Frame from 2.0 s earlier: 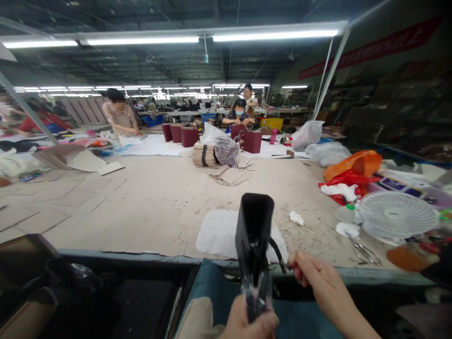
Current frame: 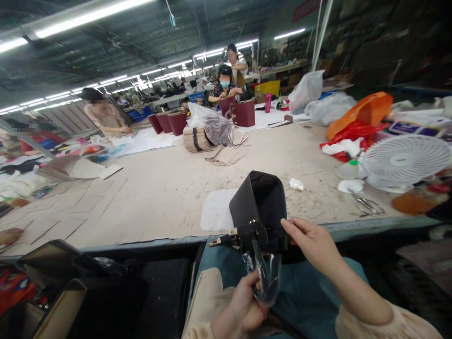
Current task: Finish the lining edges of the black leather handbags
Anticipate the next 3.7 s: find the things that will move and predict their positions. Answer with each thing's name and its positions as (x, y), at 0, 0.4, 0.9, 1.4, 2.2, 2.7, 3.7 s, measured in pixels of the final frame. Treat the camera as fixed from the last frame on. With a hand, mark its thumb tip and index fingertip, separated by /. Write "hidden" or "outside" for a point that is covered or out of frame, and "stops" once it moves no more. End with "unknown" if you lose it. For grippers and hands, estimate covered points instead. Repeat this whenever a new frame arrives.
black leather handbag with gold clasp: (258, 218) (266, 220) (271, 225) (270, 222) (276, 233) (279, 235) (347, 319)
left hand: (263, 269)/(262, 277) (261, 264)/(262, 277) (259, 264)/(260, 275) (257, 262)/(259, 269) (259, 268)/(256, 274) outside/(285, 326) outside
right hand: (283, 223)/(288, 237) (301, 234)/(304, 236) (297, 248)/(316, 268) (298, 247)/(313, 268) (306, 258)/(306, 269) (315, 269)/(308, 273) outside/(379, 338)

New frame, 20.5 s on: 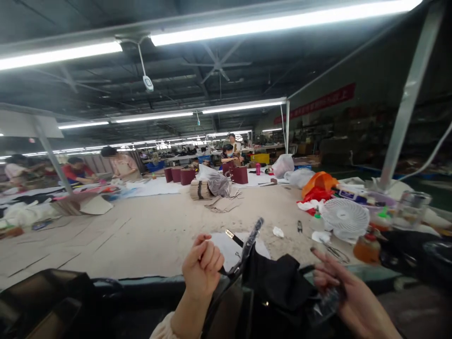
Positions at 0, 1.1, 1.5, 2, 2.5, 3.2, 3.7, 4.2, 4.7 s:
black leather handbag with loose lining: (268, 297) outside (331, 318) (284, 334) (234, 240) (222, 236) (228, 233) (226, 230) (230, 231)
left hand: (206, 244)/(208, 238) (253, 243)/(259, 259) (260, 247)/(269, 269) (216, 259)/(221, 277) (207, 245)/(214, 254) (213, 237)/(206, 230) (218, 224)/(217, 217) (218, 225)/(221, 220) (223, 226)/(223, 218)
right hand: (323, 255)/(316, 248) outside unknown

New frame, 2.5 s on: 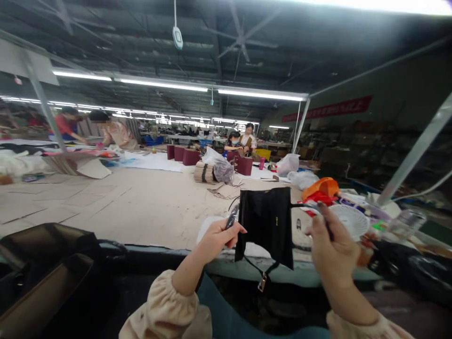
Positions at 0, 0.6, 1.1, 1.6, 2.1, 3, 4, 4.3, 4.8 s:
black leather handbag with loose lining: (265, 226) (233, 220) (238, 218) (240, 216) (244, 217) stops
left hand: (239, 226)/(243, 235) (226, 220)/(218, 212) (230, 209)/(229, 202) (230, 209)/(233, 206) (236, 211)/(236, 204) (235, 206)/(237, 203) stops
right hand: (309, 222)/(314, 208) (235, 279)/(227, 260) (267, 221)/(257, 211) (242, 199)/(235, 197) (237, 206)/(238, 207) (238, 204)/(241, 208) stops

